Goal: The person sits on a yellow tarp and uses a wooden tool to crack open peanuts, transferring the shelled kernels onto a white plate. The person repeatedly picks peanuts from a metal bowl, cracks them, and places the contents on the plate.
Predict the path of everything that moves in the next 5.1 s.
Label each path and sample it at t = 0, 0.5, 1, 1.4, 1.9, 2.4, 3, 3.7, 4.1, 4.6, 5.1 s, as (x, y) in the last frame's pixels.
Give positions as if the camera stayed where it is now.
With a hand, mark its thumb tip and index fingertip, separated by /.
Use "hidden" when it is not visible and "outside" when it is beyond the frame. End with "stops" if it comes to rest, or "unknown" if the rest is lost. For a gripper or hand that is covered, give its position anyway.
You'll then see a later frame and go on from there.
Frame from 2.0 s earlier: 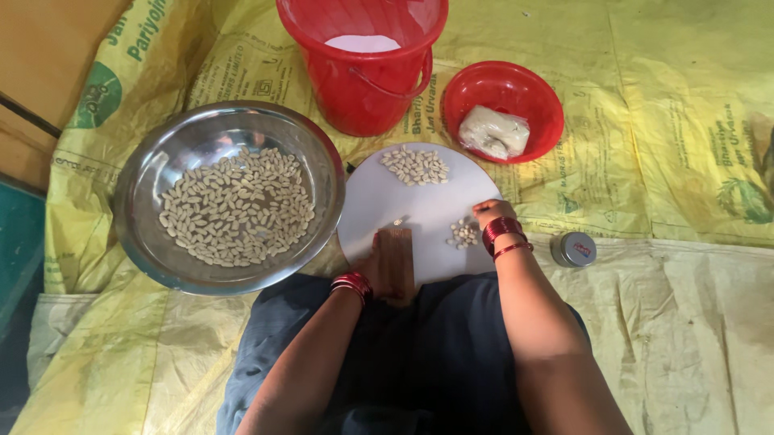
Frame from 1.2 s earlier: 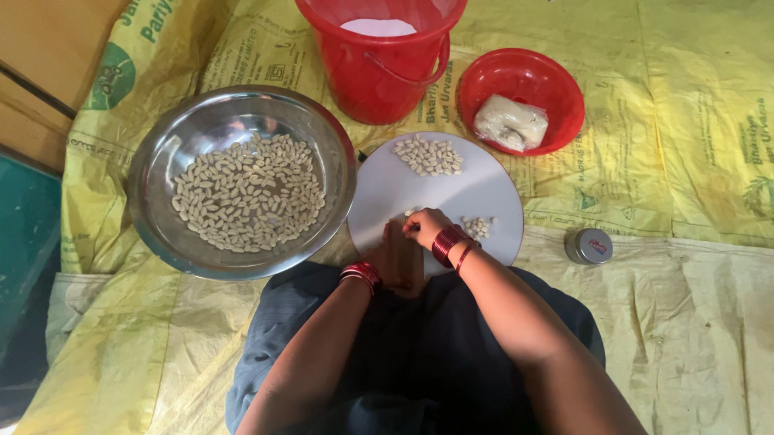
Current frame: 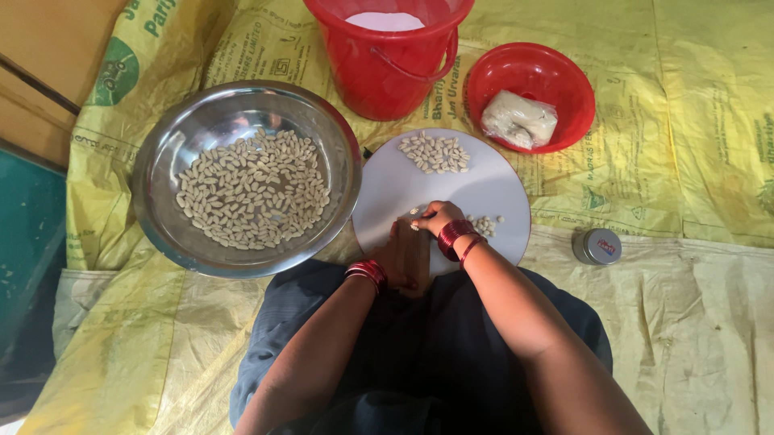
small dough piece: (415, 227) (417, 222) (426, 205) (426, 205) (426, 205) (426, 205) hidden hidden hidden hidden hidden
small dough piece: hidden hidden hidden (496, 214) (436, 214) (415, 231) (416, 229) (417, 226) (418, 223) (424, 207) (424, 207)
right hand: (415, 225)/(426, 220) (415, 216)/(423, 218) (434, 202)/(431, 208) (494, 209)/(499, 207) (438, 220)/(438, 212) (416, 238)/(417, 229) (413, 241)/(431, 221) (415, 222)/(429, 220) (416, 229)/(429, 221) (439, 205)/(435, 209) (482, 214)/(494, 213)

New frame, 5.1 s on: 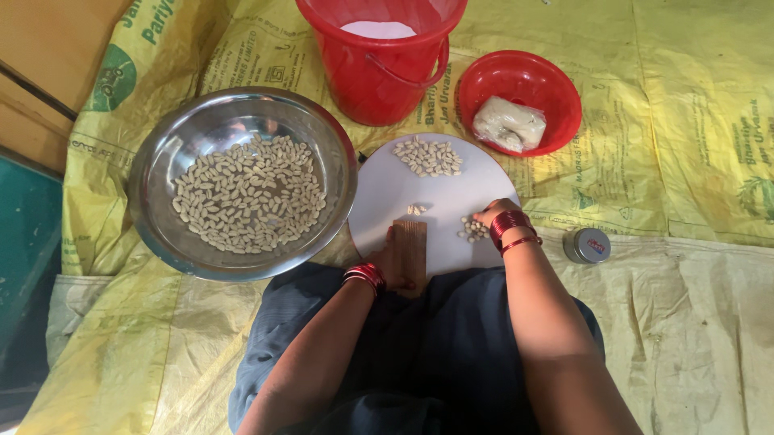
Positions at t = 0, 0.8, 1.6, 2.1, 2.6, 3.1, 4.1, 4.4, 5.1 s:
small dough piece: (474, 219) (414, 236) (413, 232) (412, 229) (417, 216) (406, 201) stops
small dough piece: hidden hidden hidden hidden hidden hidden (427, 224) (408, 234) (411, 236)
right hand: (473, 217)/(485, 216) (413, 237)/(416, 231) (408, 235)/(423, 226) (414, 215)/(422, 221) (421, 208)/(420, 221) (431, 220)/(416, 207) (429, 228)/(432, 222) (413, 235)/(412, 230) (410, 239)/(421, 226)

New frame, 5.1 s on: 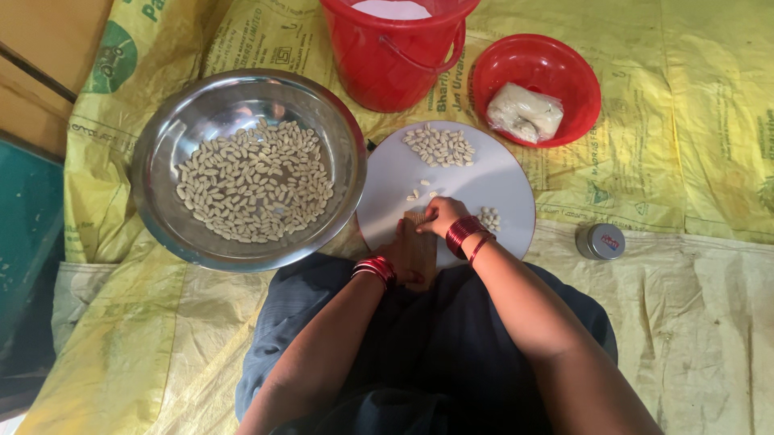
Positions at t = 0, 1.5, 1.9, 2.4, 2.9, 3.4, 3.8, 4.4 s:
small dough piece: (418, 230) (432, 196) (432, 194) (432, 194) (432, 194) (432, 194) (432, 194) hidden
small heap of dough bits: (489, 219) (489, 219) (489, 219) (475, 224) (456, 212) stops
right hand: (418, 232)/(429, 219) (427, 202)/(428, 210) (481, 185)/(475, 188) (467, 228)/(487, 206) (456, 208)/(461, 200) (475, 200)/(472, 191) (462, 200)/(464, 195) (417, 232)/(424, 216)

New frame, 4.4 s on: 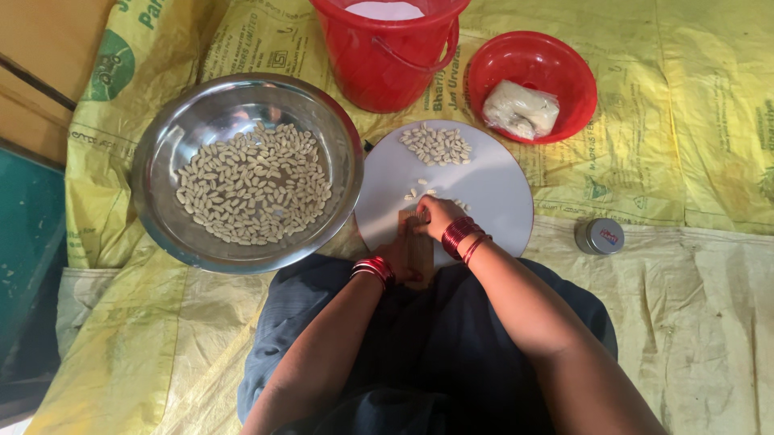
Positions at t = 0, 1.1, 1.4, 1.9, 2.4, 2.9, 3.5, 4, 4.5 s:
small dough piece: hidden (416, 222) (415, 222) (411, 215) (424, 197) (424, 197) hidden hidden hidden
small dough piece: hidden hidden hidden hidden hidden (460, 198) (424, 226) (421, 224) (417, 223)
right hand: (416, 232)/(422, 215) (415, 217)/(426, 214) (424, 211)/(425, 211) (424, 223)/(414, 217) (473, 197)/(472, 194) (459, 201)/(460, 194) (420, 238)/(427, 229) (416, 232)/(433, 213) (416, 210)/(429, 207)

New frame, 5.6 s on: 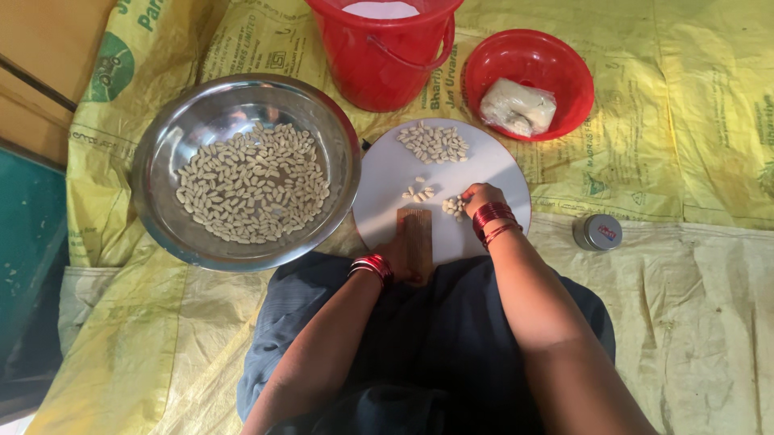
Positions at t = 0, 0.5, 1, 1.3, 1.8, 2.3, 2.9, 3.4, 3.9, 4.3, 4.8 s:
small dough piece: (463, 201) (431, 213) (425, 218) (422, 220) (416, 225) (420, 203) (419, 199) (419, 199) (419, 199) (419, 199) hidden
small dough piece: hidden hidden hidden hidden hidden hidden hidden hidden (467, 195) (419, 229) (419, 226)
right hand: (464, 206)/(464, 199) (431, 216)/(431, 211) (418, 236)/(427, 217) (416, 240)/(428, 210) (412, 220)/(427, 213) (429, 204)/(424, 207) (441, 202)/(430, 183) (467, 200)/(456, 193) (464, 199)/(468, 194) (419, 229)/(420, 222) (415, 236)/(431, 210)

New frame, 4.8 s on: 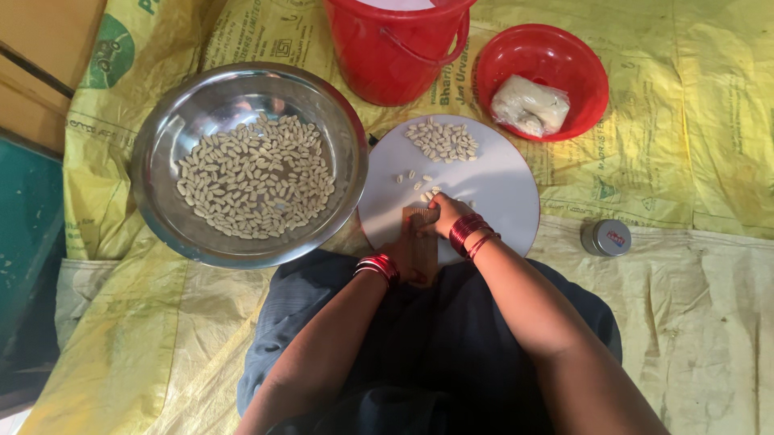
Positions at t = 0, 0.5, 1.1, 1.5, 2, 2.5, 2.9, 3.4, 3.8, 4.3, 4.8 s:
small dough piece: (421, 226) (421, 223) (417, 229) (417, 226) (417, 223) (425, 196) (425, 196) (425, 196) hidden hidden hidden
small dough piece: hidden hidden hidden hidden hidden hidden (471, 203) (458, 199) (419, 227) (418, 224) (418, 221)
right hand: (418, 237)/(434, 210) (419, 218)/(435, 212) (418, 231)/(432, 209) (416, 229)/(431, 211) (423, 216)/(429, 206) (435, 194)/(435, 193) (487, 202)/(484, 194) (464, 202)/(463, 196) (419, 230)/(420, 223) (418, 232)/(432, 207) (418, 218)/(432, 210)

